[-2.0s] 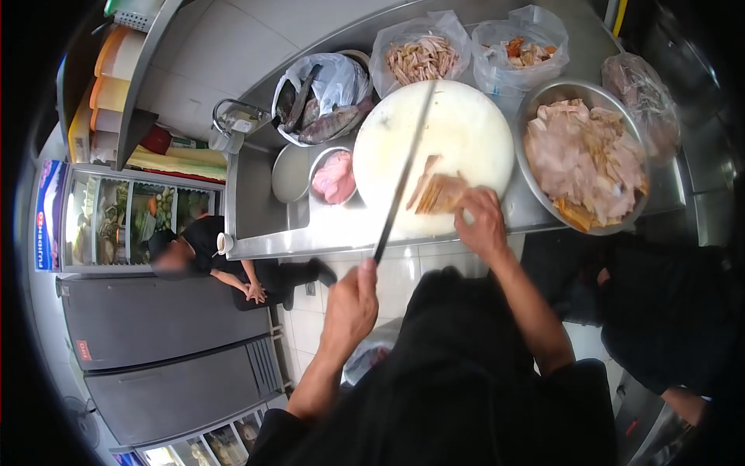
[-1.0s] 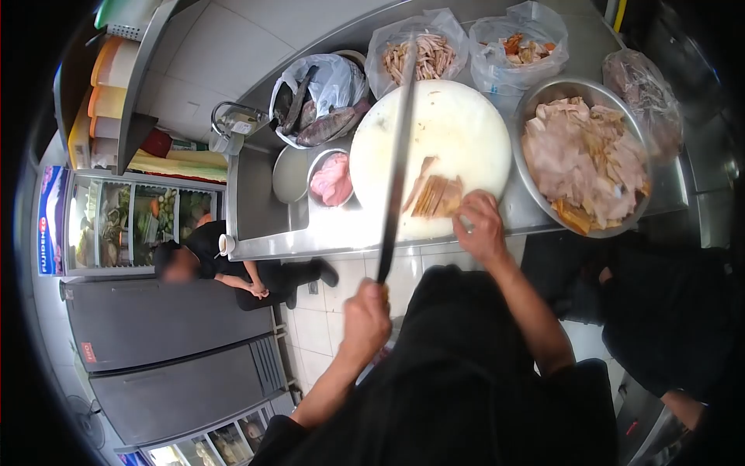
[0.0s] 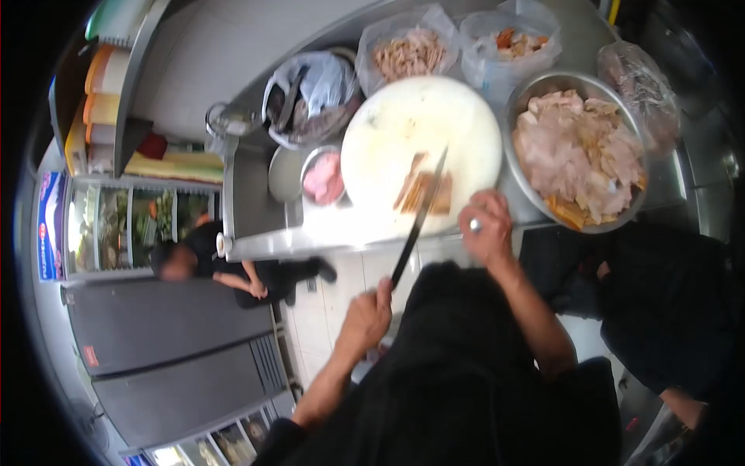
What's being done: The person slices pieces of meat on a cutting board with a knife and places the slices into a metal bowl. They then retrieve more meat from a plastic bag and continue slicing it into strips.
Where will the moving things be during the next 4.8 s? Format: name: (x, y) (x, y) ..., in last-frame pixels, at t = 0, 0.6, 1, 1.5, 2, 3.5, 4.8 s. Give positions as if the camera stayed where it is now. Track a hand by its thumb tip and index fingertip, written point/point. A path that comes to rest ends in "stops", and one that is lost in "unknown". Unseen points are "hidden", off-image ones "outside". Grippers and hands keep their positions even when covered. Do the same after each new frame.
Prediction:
long knife with yellow handle: (413, 236) (388, 188) (391, 217) (367, 239) (367, 243) (355, 239) (354, 236)
browned meat slices: (426, 192) (426, 192) (426, 192) (407, 185) (406, 184) (409, 191) (422, 185)
left hand: (383, 282)/(383, 302) (370, 286)/(379, 307) (361, 278)/(370, 308) (347, 286)/(363, 312) (342, 280)/(356, 306) (329, 273)/(344, 297) (330, 267)/(345, 294)
right hand: (466, 212)/(468, 208) (484, 208)/(486, 204) (456, 204)/(457, 189) (417, 185)/(415, 164) (427, 196)/(429, 180) (429, 170)/(438, 178) (455, 174)/(450, 167)

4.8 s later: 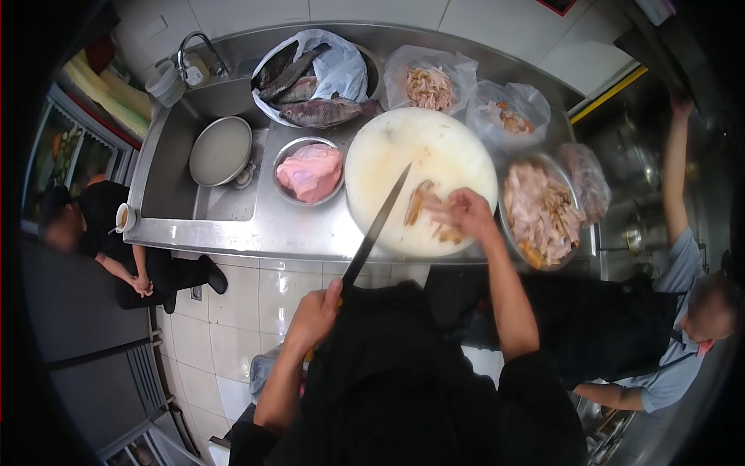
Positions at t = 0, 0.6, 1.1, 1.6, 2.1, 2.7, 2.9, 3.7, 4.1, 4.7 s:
long knife with yellow handle: (367, 247) (367, 252) (389, 243) (417, 269) (410, 245) (428, 250) (427, 253) (401, 240) (383, 238) (380, 257)
browned meat slices: (435, 211) (439, 196) (439, 196) (439, 196) (439, 196) (439, 196) (439, 196) (439, 196) (427, 197) (414, 194)
left hand: (337, 279)/(334, 313) (337, 286)/(335, 314) (354, 280)/(346, 313) (380, 291)/(354, 322) (383, 277)/(364, 310) (403, 280)/(382, 312) (399, 288)/(381, 318) (386, 272)/(370, 301) (357, 272)/(344, 306) (357, 264)/(356, 303)
right hand: (451, 208)/(447, 201) (460, 188)/(459, 181) (467, 188)/(459, 166) (481, 180)/(483, 174) (462, 214)/(464, 199) (461, 220)/(463, 214) (463, 220)/(463, 214) (450, 208)/(453, 198) (434, 198)/(430, 178) (403, 193)/(411, 176)

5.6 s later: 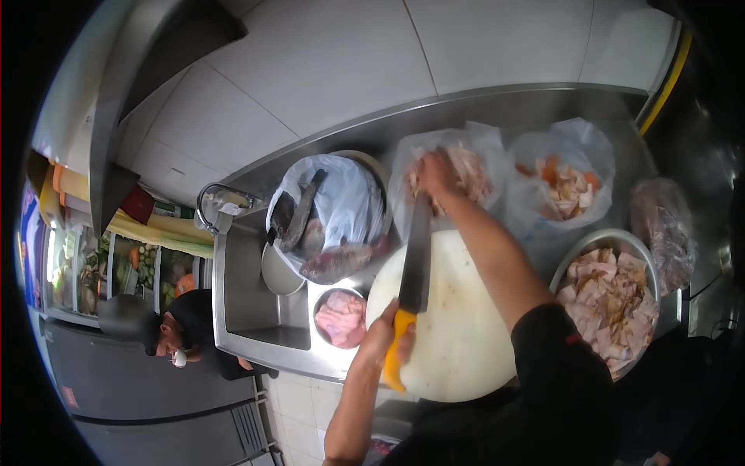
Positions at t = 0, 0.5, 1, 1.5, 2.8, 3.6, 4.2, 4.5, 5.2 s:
long knife with yellow handle: (414, 277) (413, 333) (402, 361) (410, 378) (413, 389) (389, 411) (391, 420) (396, 411) (405, 419)
pale pink meat piece: hidden hidden hidden hidden (622, 262) (437, 362) stops
left hand: (395, 298)/(410, 329) (386, 370)/(402, 400) (371, 390)/(384, 416) (377, 410)/(389, 436) (387, 423)/(400, 445) (369, 438)/(377, 459) (371, 441)/(374, 460) (374, 430)/(375, 451) (384, 426)/(381, 447)
right hand: (417, 163)/(420, 156) (439, 189)/(440, 189) (611, 332)/(617, 320) (598, 269)/(604, 258) (624, 271)/(621, 260) (440, 370)/(444, 357) (441, 366)/(440, 356) stops

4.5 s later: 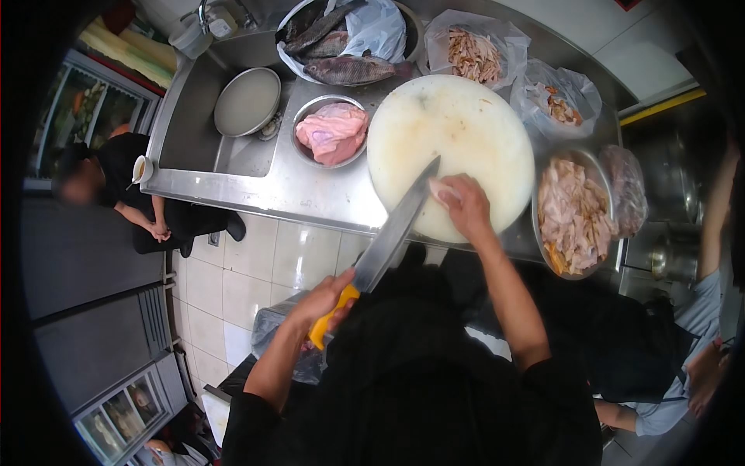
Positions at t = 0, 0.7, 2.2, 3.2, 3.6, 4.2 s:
long knife with yellow handle: (388, 241) (397, 253) (431, 257) (417, 236) (410, 221) (400, 208)
pale pink meat piece: (442, 190) (444, 192) (480, 182) (500, 186) stops
strip of meat rind: hidden (438, 191) (438, 191) (422, 198) (416, 194) hidden
left hand: (354, 267)/(347, 304) (367, 263)/(355, 298) (399, 267)/(383, 300) (386, 280)/(366, 300) (382, 277)/(372, 307) (380, 267)/(381, 303)
right hand: (442, 193)/(443, 183) (445, 191)/(446, 185) (478, 202)/(481, 194) (457, 223)/(465, 211) (452, 196)/(454, 191) (540, 110)/(540, 107)

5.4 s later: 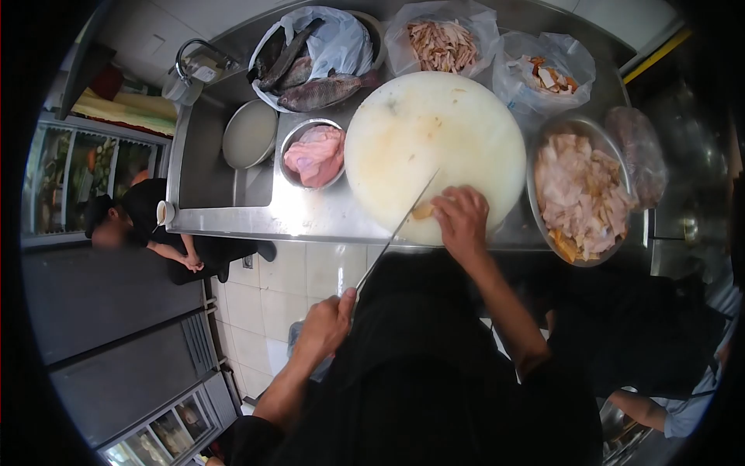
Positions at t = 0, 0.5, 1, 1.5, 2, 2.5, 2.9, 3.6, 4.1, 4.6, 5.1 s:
long knife with yellow handle: (388, 245) (385, 256) (394, 251) (401, 250) (408, 241) (416, 228) (410, 245) (428, 232) (419, 251) (431, 245) (440, 234)
pale pink meat piece: (431, 210) (430, 209) (435, 208) (441, 206) (447, 204) (454, 199) (451, 194) (454, 191) (455, 180) stops
left hand: (350, 289)/(344, 320) (344, 303)/(328, 325) (352, 302)/(335, 325) (359, 297)/(344, 322) (366, 285)/(351, 316) (376, 270)/(361, 298) (371, 293)/(354, 316) (389, 272)/(372, 300) (381, 298)/(366, 319) (392, 288)/(375, 316) (402, 279)/(387, 306)
right hand: (436, 212)/(435, 202) (437, 209)/(434, 203) (442, 209)/(441, 203) (453, 208)/(449, 200) (461, 210)/(457, 200) (466, 205)/(462, 195) (469, 205)/(464, 195) (474, 204)/(472, 195) (476, 202)/(476, 194) (477, 204)/(477, 195) (479, 205)/(480, 199)

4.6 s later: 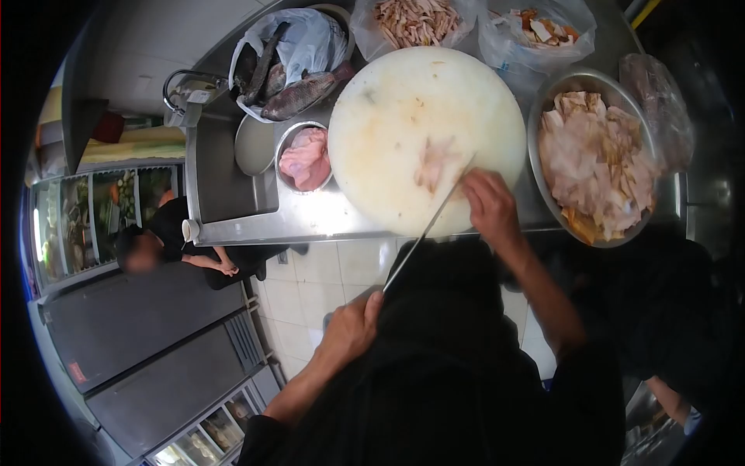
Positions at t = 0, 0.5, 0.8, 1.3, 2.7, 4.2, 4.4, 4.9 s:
long knife with yellow handle: (420, 240) (428, 228) (418, 251) (422, 249) (355, 234) (373, 235) (364, 233) (371, 249)
pale pink meat piece: (440, 167) (443, 164) (445, 164) (447, 165) (423, 162) (414, 170) (413, 171) (407, 171)
left hand: (377, 290)/(369, 317) (387, 281)/(380, 306) (377, 304)/(371, 328) (381, 299)/(372, 321) (331, 288)/(339, 317) (342, 287)/(347, 313) (335, 284)/(340, 313) (335, 304)/(344, 332)
right hand: (469, 189)/(467, 180) (472, 189)/(471, 183) (474, 188)/(470, 181) (475, 191)/(474, 187) (409, 163)/(390, 162) (428, 194)/(416, 176) (423, 191)/(415, 183) (417, 180)/(414, 171)

